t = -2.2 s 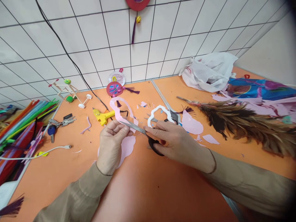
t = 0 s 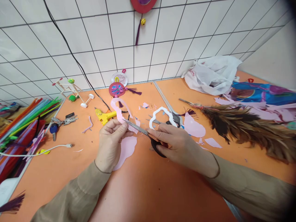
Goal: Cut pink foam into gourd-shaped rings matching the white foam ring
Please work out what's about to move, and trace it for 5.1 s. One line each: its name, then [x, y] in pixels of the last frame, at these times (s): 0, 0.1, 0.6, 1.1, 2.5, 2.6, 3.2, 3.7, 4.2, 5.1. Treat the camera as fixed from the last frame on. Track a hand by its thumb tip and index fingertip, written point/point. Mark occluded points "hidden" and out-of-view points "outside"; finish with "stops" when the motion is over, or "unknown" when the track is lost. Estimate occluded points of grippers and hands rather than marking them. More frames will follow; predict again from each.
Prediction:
black-handled scissors: [147, 133] [147, 133] [148, 134] [148, 135] [155, 126] [157, 121] [173, 106] [164, 112] [164, 108] [145, 148]
pink foam gourd-shaped ring: [124, 115] [125, 115] [126, 115] [127, 112] [125, 118] [127, 116] [154, 119] [153, 135] [137, 144] [143, 148]
left hand: [130, 123]/[128, 125] [130, 122]/[128, 125] [129, 121]/[128, 125] [128, 122]/[129, 125] [125, 119]/[125, 120] [125, 121]/[127, 121] [129, 132]/[135, 129] [130, 131]/[139, 133] [124, 126]/[128, 124] [131, 134]/[135, 134]
right hand: [157, 138]/[148, 138] [157, 138]/[148, 139] [156, 139]/[149, 140] [155, 141]/[147, 134] [153, 139]/[146, 131] [156, 134]/[146, 126] [178, 105]/[173, 116] [160, 124]/[155, 115] [167, 115]/[155, 108] [155, 133]/[157, 143]

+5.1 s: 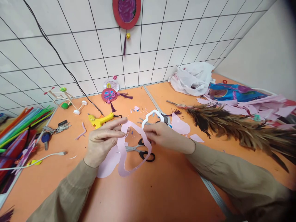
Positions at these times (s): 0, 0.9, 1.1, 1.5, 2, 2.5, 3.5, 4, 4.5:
black-handled scissors: [137, 148] [137, 148] [138, 151] [140, 153] [138, 154] [138, 128] [135, 134] stops
pink foam gourd-shaped ring: [133, 148] [136, 151] [129, 159] [124, 149] [108, 111] [120, 118] [122, 121] [122, 121] [123, 123]
left hand: [121, 136]/[124, 135] [124, 143]/[125, 147] [116, 148]/[119, 153] [113, 145]/[111, 147] [107, 115]/[105, 117] [113, 118]/[112, 121] [119, 124]/[117, 126] [119, 124]/[119, 127] [122, 126]/[122, 131]
right hand: [144, 134]/[146, 143] [145, 138]/[143, 142] [141, 154]/[141, 152] [146, 157]/[142, 153] [151, 159]/[129, 153] [140, 137]/[140, 139] [138, 142]/[135, 140] [142, 142]/[137, 140] [141, 143]/[136, 140]

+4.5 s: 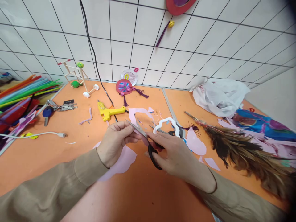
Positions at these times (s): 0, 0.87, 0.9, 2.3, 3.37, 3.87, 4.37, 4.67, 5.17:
pink foam gourd-shaped ring: [142, 123] [142, 122] [142, 122] [137, 122] [134, 123] [134, 123] [143, 123] [141, 123] [137, 124]
left hand: [139, 126]/[138, 131] [140, 126]/[139, 132] [140, 126]/[139, 132] [140, 123]/[135, 129] [140, 124]/[136, 129] [140, 123]/[138, 130] [139, 122]/[133, 128] [140, 124]/[135, 129] [143, 128]/[139, 133]
right hand: [153, 150]/[147, 145] [153, 149]/[149, 147] [153, 149]/[149, 147] [155, 148]/[149, 149] [153, 148]/[147, 148] [152, 148]/[147, 148] [158, 152]/[157, 150] [157, 152]/[153, 148] [156, 149]/[147, 144]

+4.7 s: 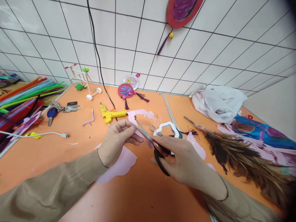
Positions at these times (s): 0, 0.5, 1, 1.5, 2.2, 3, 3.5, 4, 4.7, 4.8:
pink foam gourd-shaped ring: [142, 126] [139, 127] [139, 128] [138, 128] [138, 127] [137, 129] [137, 129] [142, 128] [142, 132] [142, 132]
left hand: [141, 127]/[137, 131] [144, 130]/[140, 136] [144, 132]/[141, 136] [146, 132]/[142, 137] [146, 131]/[143, 137] [139, 126]/[139, 133] [137, 126]/[141, 134] [137, 125]/[141, 130] [142, 131]/[144, 139] [142, 131]/[144, 140]
right hand: [157, 155]/[153, 151] [156, 152]/[147, 147] [155, 151]/[153, 154] [156, 152]/[152, 154] [157, 152]/[152, 154] [158, 153]/[151, 154] [157, 153]/[150, 154] [156, 155]/[153, 152] [155, 153]/[153, 154] [154, 153]/[151, 154]

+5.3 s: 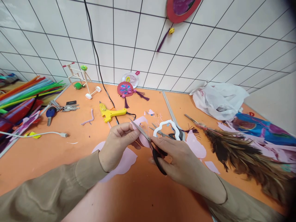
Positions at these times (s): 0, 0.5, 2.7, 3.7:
black-handled scissors: [150, 141] [151, 141] hidden [138, 183]
pink foam gourd-shaped ring: [142, 130] [145, 129] [130, 117] [150, 160]
left hand: [141, 130]/[144, 139] [142, 128]/[139, 137] [130, 107]/[126, 115] [161, 141]/[155, 135]

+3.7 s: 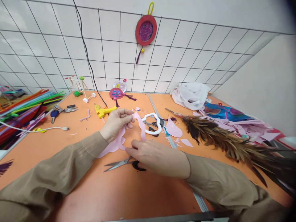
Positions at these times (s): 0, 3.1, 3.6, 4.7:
black-handled scissors: [128, 162] [118, 164] [118, 164] hidden
pink foam gourd-shaped ring: [131, 131] hidden [138, 134] [109, 151]

